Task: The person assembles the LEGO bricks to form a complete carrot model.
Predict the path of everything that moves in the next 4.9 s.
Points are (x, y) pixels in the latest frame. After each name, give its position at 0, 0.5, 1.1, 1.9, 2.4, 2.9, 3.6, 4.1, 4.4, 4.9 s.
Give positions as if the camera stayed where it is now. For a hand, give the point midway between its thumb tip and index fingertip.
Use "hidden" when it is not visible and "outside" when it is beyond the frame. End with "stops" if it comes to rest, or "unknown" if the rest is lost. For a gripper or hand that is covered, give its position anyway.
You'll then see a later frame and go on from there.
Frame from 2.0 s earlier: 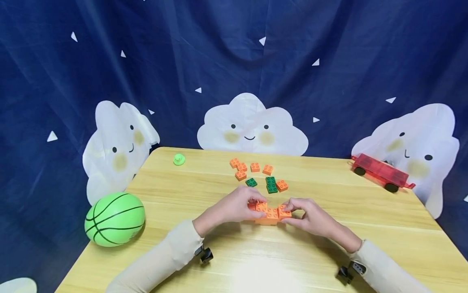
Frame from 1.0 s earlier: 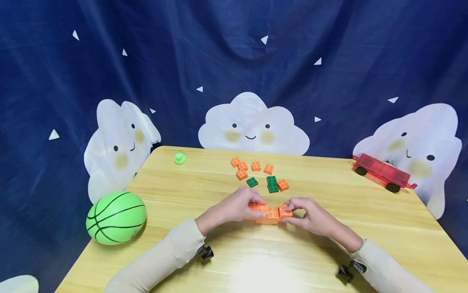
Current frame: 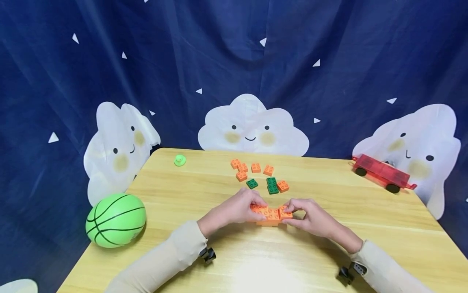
orange square brick: (283, 186) (283, 186) (283, 186) (288, 187) (275, 206) (277, 209) stops
right hand: (284, 221) (285, 220) (285, 188) (290, 193) (277, 212) (276, 215) (276, 219) stops

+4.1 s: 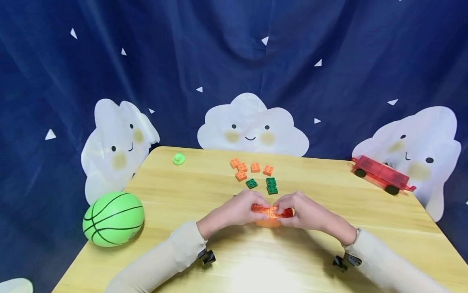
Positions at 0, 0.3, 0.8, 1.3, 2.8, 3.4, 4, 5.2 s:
orange square brick: (241, 176) (241, 176) (241, 176) (241, 176) (240, 176) (242, 177) (257, 191) (259, 206)
left hand: (270, 215) (270, 215) (269, 215) (270, 216) (244, 176) (240, 179) (260, 193) (261, 209)

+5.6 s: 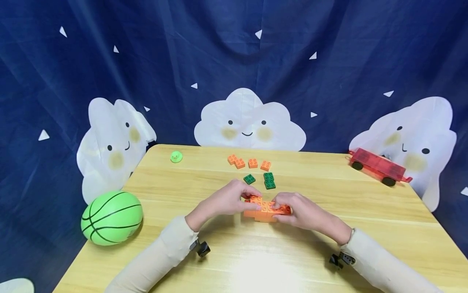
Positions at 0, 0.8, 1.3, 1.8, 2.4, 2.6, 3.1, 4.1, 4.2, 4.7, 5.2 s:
orange square brick: (265, 165) (265, 165) (265, 165) (265, 165) (265, 165) (265, 165) (265, 165) (266, 164) (265, 164) (272, 164) (280, 188)
right hand: (273, 217) (273, 217) (272, 216) (273, 217) (273, 217) (273, 216) (273, 190) (263, 168) (263, 168) (269, 168) (281, 197)

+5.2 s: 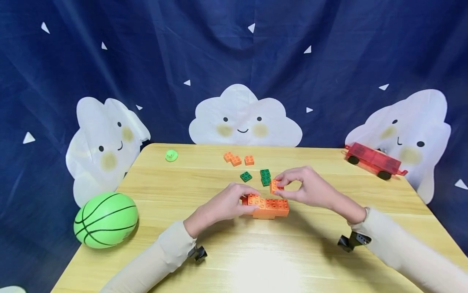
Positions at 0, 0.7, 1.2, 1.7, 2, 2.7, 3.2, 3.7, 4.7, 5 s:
orange square brick: (276, 186) (268, 201) stops
right hand: (277, 195) (268, 209) (264, 207) (264, 208) (264, 209) (265, 210) (264, 210) (264, 210) (266, 207) (259, 172)

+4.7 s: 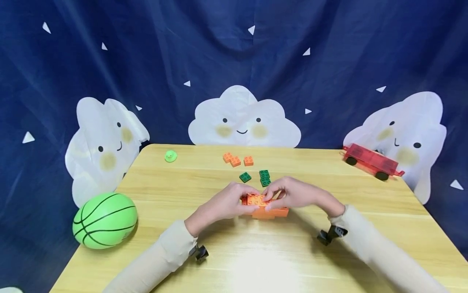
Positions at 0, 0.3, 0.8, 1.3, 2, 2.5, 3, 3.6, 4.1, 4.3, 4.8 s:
orange square brick: (248, 161) (248, 161) (249, 161) (254, 167) (266, 169) (277, 198) stops
right hand: (266, 207) (258, 173) (250, 162) (255, 170) (265, 173) (279, 204) (278, 209) stops

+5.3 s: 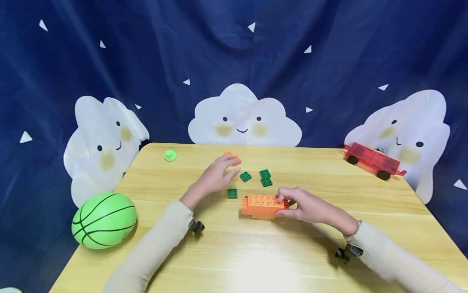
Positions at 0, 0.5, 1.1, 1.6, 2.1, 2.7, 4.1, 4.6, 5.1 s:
orange square brick: (227, 155) (230, 157) (234, 172) (233, 173) (230, 171) (253, 195) (256, 199) stops
orange square brick: (236, 161) (237, 162) (240, 179) stops
left hand: (241, 167) (238, 166) (239, 179) (234, 175) (231, 174) (255, 199) (258, 206) stops

